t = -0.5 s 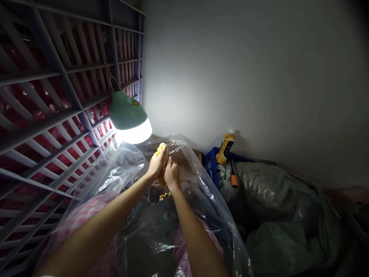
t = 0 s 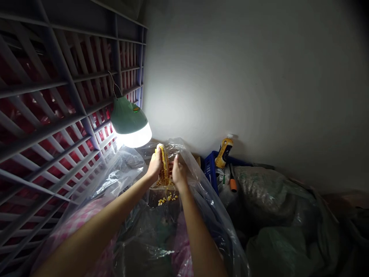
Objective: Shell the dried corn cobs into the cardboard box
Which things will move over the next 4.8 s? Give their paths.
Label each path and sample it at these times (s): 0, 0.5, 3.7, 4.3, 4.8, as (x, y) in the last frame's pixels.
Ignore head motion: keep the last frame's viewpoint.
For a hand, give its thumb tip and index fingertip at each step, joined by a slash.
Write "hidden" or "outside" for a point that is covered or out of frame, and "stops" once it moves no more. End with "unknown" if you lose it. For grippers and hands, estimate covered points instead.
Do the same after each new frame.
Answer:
dried yellow corn cob: (163, 164) (163, 166) (172, 169) (169, 172) (164, 165)
right hand: (179, 155)/(169, 163) (171, 159)/(163, 167) (185, 155)/(172, 162) (183, 159)/(179, 163) (186, 159)/(183, 163)

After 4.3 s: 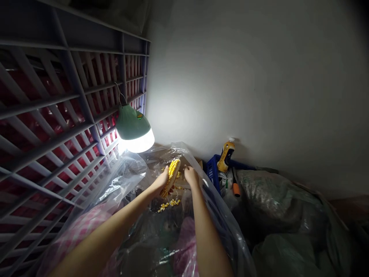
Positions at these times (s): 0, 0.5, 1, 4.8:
dried yellow corn cob: (171, 177) (166, 169) (177, 171) (174, 177)
left hand: (167, 165)/(175, 178) (163, 159)/(171, 170) (175, 169)/(174, 177) (176, 165)/(178, 179)
right hand: (184, 164)/(180, 168) (188, 164)/(185, 168) (191, 159)/(179, 162) (192, 158)/(188, 167)

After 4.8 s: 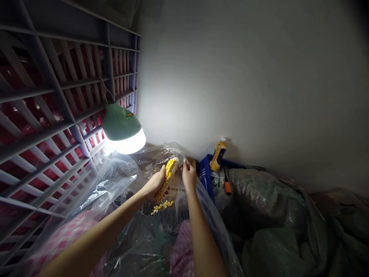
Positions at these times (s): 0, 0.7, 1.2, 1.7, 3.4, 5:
dried yellow corn cob: (167, 178) (158, 180) (158, 183) (160, 179) (155, 171) (169, 173)
left hand: (168, 167)/(171, 181) (168, 162)/(163, 165) (167, 166)/(164, 166) (164, 159)/(163, 162) (163, 157)/(156, 160) (165, 167)/(170, 172)
right hand: (185, 159)/(181, 168) (165, 167)/(157, 172) (167, 171)/(159, 174) (173, 165)/(163, 171) unknown

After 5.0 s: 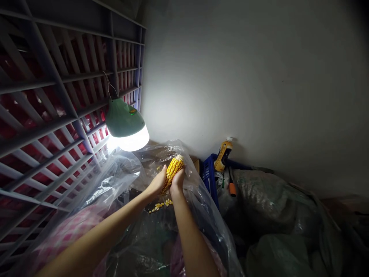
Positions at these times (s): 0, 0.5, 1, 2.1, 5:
dried yellow corn cob: (172, 172) (172, 171) (173, 170) (183, 175) (178, 176)
right hand: (185, 165)/(169, 160) (182, 166)/(172, 168) (191, 162)/(177, 163) (199, 165)/(187, 165) unknown

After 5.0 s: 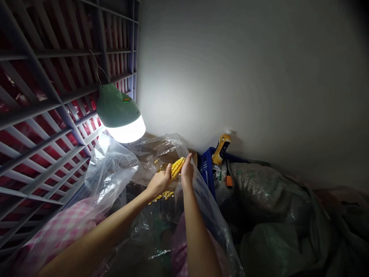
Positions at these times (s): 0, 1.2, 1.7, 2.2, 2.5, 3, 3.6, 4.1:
dried yellow corn cob: (175, 168) (174, 167) (173, 167) (175, 170) (174, 167) (171, 164) (160, 172) (161, 173)
left hand: (170, 164)/(171, 181) (169, 164)/(170, 178) (166, 163)/(170, 176) (170, 168)/(169, 179) (167, 163)/(171, 177) (168, 159)/(169, 160) (167, 161)/(166, 161) (168, 163)/(166, 162)

